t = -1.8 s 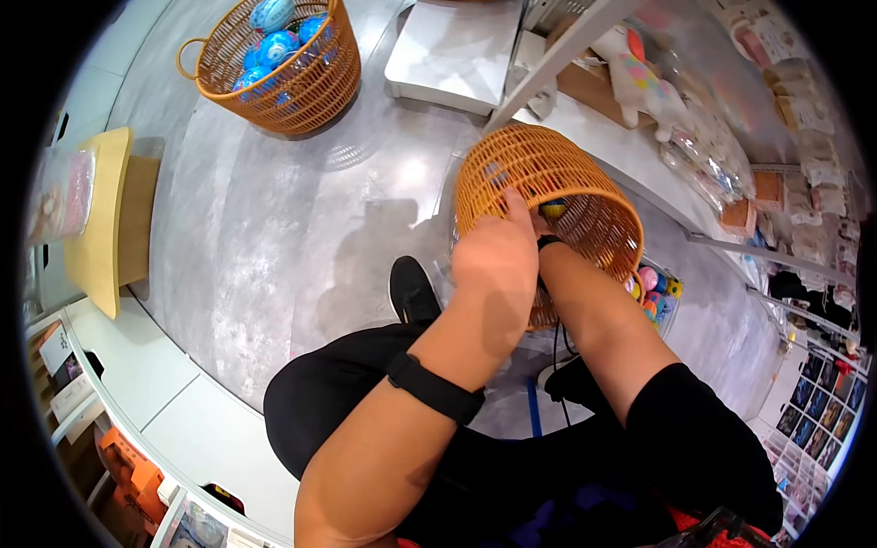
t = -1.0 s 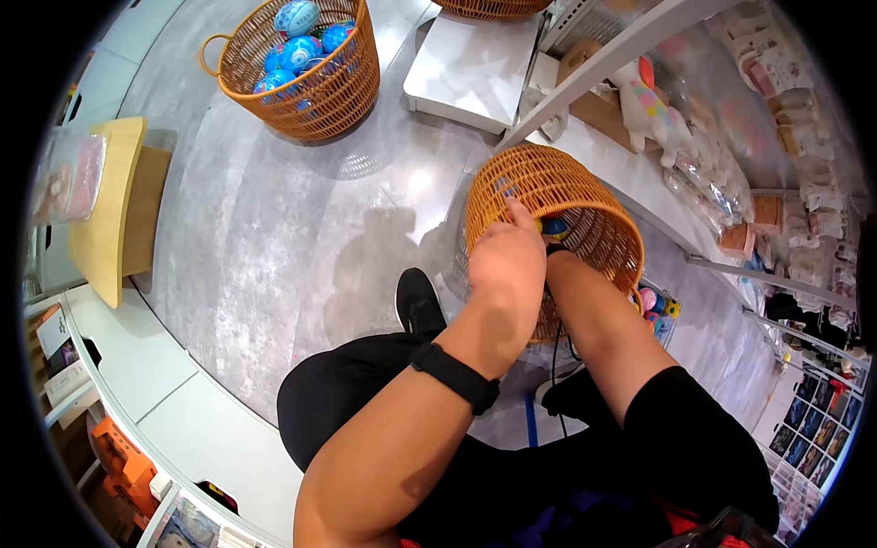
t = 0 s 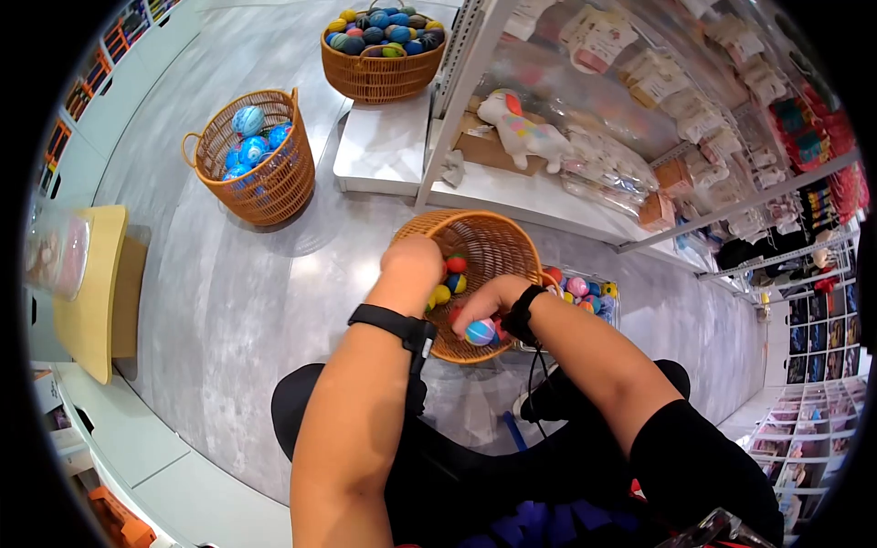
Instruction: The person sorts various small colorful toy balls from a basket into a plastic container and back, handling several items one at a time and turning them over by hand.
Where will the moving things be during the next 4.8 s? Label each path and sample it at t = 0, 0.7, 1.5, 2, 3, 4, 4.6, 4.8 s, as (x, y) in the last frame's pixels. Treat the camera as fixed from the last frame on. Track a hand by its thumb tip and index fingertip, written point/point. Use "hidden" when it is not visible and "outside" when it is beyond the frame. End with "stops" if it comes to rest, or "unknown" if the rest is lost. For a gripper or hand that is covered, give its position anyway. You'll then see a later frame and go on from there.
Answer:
orange wicker basket with handles: (466, 285) (445, 248) stops
blue, pink and yellow striped ball: (480, 332) (578, 293) (607, 270) (609, 268) (637, 279) hidden hidden (611, 309)
green and red ball: hidden (558, 261) (603, 244) (600, 253) (595, 271) (588, 262) (592, 274) (599, 282)
blue and red ball: hidden (547, 307) (602, 293) (599, 296) (593, 303) (586, 294) (587, 304) (593, 308)
left hand: (433, 275)/(425, 265) (426, 248)/(408, 223) (596, 230)/(605, 251) (584, 234)/(601, 252) (600, 245)/(604, 261) (594, 236)/(597, 253) (602, 249)/(599, 269) (611, 256)/(604, 279)
right hand: (459, 331)/(468, 328) (592, 263)/(540, 248) (639, 246)/(606, 238) (628, 264)/(613, 246) (654, 285)/(638, 259) (609, 316)/(614, 303) (618, 278)/(619, 267) (639, 281)/(626, 257)

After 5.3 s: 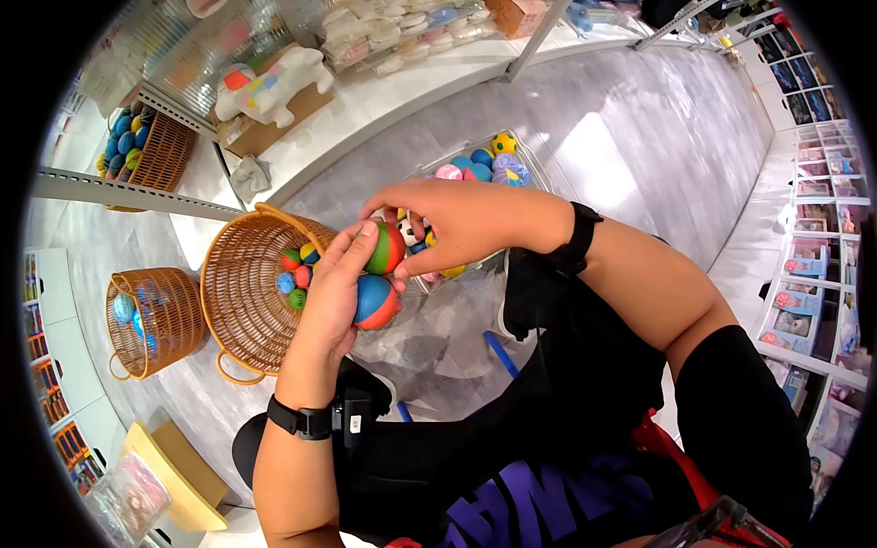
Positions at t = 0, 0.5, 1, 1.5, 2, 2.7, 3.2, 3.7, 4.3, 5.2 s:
green and red ball: (382, 248) (419, 212) (414, 255) stops
blue and red ball: (374, 301) (338, 278) (324, 282) (319, 273) (347, 261) (457, 167) (453, 181) (457, 178) (491, 224) (506, 240)
left hand: (363, 215)/(387, 225) (323, 213)/(339, 216) (301, 249)/(308, 225) (300, 248)/(299, 222) (335, 230)/(331, 218) (322, 263)/(301, 225) (335, 297)/(324, 249) (341, 306)/(338, 262) (336, 299)/(343, 266) (337, 306)/(352, 287)
right hand: (409, 269)/(372, 220) (430, 232)/(408, 198) (426, 259)/(412, 242) (353, 226)/(341, 213) (362, 288)/(327, 241) (458, 181)/(461, 153) (459, 190)/(455, 165) (464, 190)/(467, 171) (502, 225)/(502, 210) (488, 230)/(489, 223)

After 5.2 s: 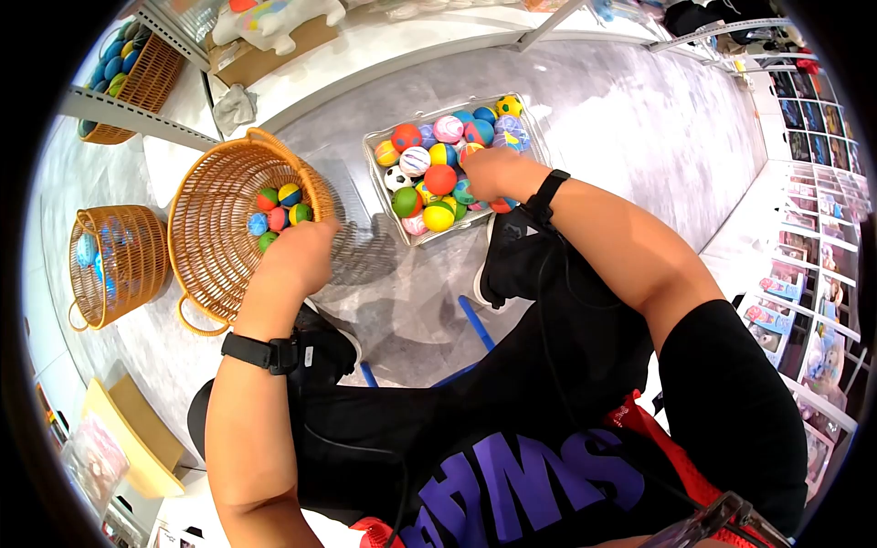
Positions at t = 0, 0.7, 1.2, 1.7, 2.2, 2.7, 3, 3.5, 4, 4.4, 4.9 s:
orange wicker basket with handles: (251, 230) (286, 252) (289, 251) (279, 236) (284, 228) (288, 230) (287, 219) (267, 216) (260, 206) (262, 203) (273, 204)
left hand: (316, 248)/(334, 228) (361, 268)/(385, 242) (244, 343)/(241, 335) (230, 324)/(234, 309) (233, 309)/(214, 279) (243, 310)/(213, 274) (242, 305)/(211, 273) (230, 304)/(196, 269) (224, 302)/(187, 272) (222, 290)/(187, 261) (226, 278)/(191, 243)
right hand: (486, 187)/(487, 181) (461, 201)/(474, 179) (310, 199)/(329, 159) (328, 179)/(326, 158) (331, 185)/(352, 173) (324, 182)/(347, 159) (259, 268)/(253, 251) (269, 254)/(261, 220) (252, 246)/(253, 223) (267, 246)/(274, 217) (286, 268)/(284, 231)

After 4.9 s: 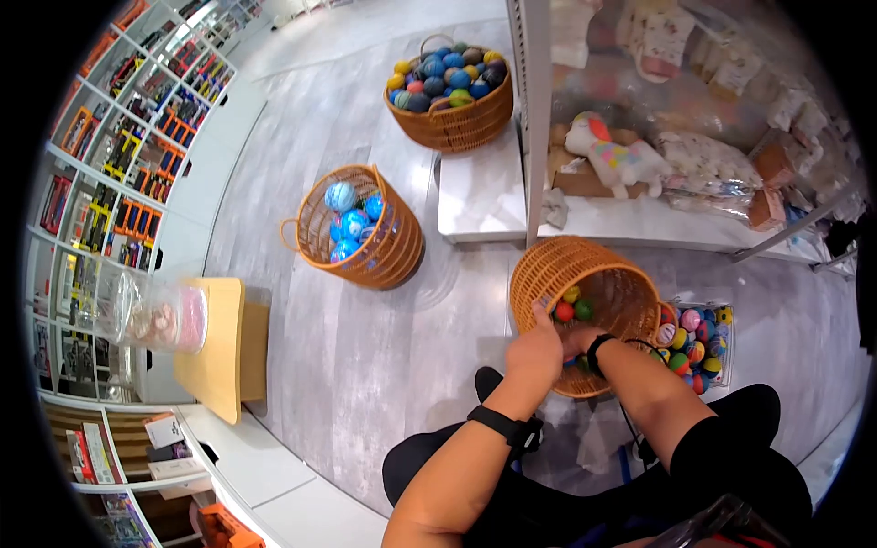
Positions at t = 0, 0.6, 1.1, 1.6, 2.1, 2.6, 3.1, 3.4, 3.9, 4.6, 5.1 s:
orange wicker basket with handles: (585, 312) (587, 333) (586, 382) (576, 373) (560, 343) (558, 330) stops
yellow and green ball: hidden hidden hidden hidden (575, 375) (662, 341) (749, 331) (739, 324) (776, 314) (748, 318) hidden
blue and red ball: hidden hidden hidden hidden hidden (649, 369) (725, 365) (712, 366) (696, 356) (699, 356) (686, 331)
blue and red ball: hidden hidden hidden hidden hidden (630, 378) (712, 368) (715, 344) (718, 315) (708, 314) (696, 295)
left hand: (550, 346)/(530, 300) (549, 349)/(533, 312) (555, 387)/(555, 344) (533, 385)/(534, 346) (509, 354)/(501, 336) (502, 326)/(479, 292) (652, 329)/(633, 295) (720, 317)/(717, 321) (711, 307)/(717, 309) (709, 286)/(718, 313) (699, 272)/(699, 292)
right hand: (551, 359)/(552, 329) (561, 390)/(572, 350) (549, 434)/(556, 429) (545, 427)/(557, 421) (570, 397)/(565, 367) (656, 354)/(636, 325) (743, 345)/(720, 311) (727, 341)/(718, 299) (759, 326)/(770, 291) (750, 336)/(751, 314) (704, 360)/(700, 349)

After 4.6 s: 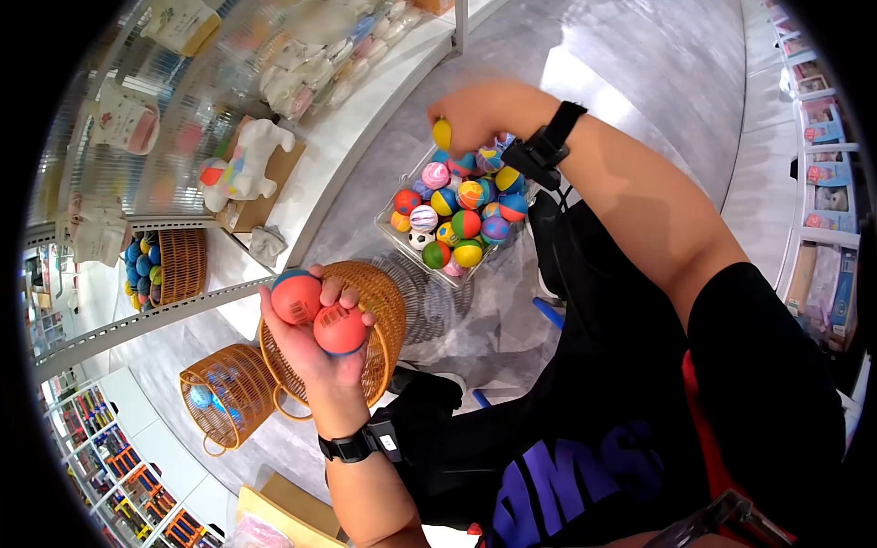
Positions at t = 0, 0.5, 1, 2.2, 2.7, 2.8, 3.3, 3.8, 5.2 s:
yellow and green ball: (443, 134) hidden hidden (438, 237) hidden hidden hidden hidden hidden
blue and red ball: (340, 329) (329, 301) (326, 313) (372, 321) (348, 335) (348, 339) (347, 346) stops
blue and red ball: (296, 297) (300, 266) (301, 272) (394, 231) (332, 293) (334, 296) (334, 302) stops
left hand: (264, 284)/(314, 267) (269, 261)/(309, 247) (273, 266)/(309, 254) (349, 251)/(370, 255) (314, 274)/(336, 273) (314, 279)/(334, 277) (315, 290)/(330, 282) (317, 289)/(337, 284) (318, 291)/(339, 288)
right hand: (458, 153)/(445, 124) (461, 214)/(452, 205) (451, 232)/(445, 220) (400, 257)/(377, 219) (443, 265)/(415, 244) (450, 256)/(427, 242) (462, 273)/(435, 255) (452, 274)/(429, 256) (451, 248)/(426, 239)

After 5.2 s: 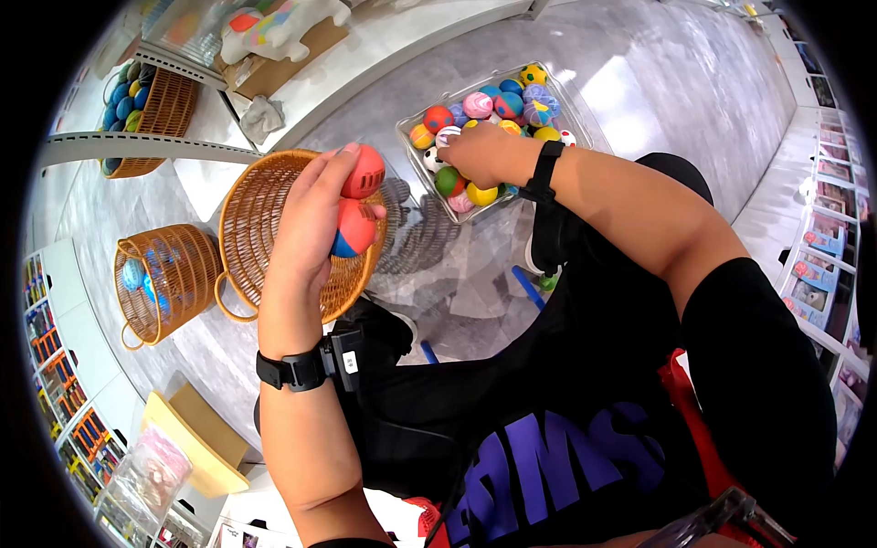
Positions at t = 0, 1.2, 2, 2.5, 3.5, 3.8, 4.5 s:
yellow and green ball: hidden hidden hidden (453, 149) (459, 161) (469, 162) (469, 162)
blue and red ball: (352, 229) (356, 227) (359, 226) (369, 216) (370, 216) (380, 212) (392, 198)
blue and red ball: (360, 171) (363, 170) (365, 168) (380, 160) (379, 162) (394, 158) (427, 125)
left hand: (351, 140)/(367, 155) (360, 141)/(371, 154) (368, 140)/(377, 152) (383, 131)/(387, 144) (383, 132)/(387, 145) (392, 125)/(397, 140) (409, 124)/(414, 127)
right hand: (478, 174)/(454, 157) (450, 187)/(443, 175) (456, 185)/(448, 168) (449, 173)/(454, 149) (466, 153)/(443, 140) (416, 154)/(376, 118) (441, 147)/(413, 107)

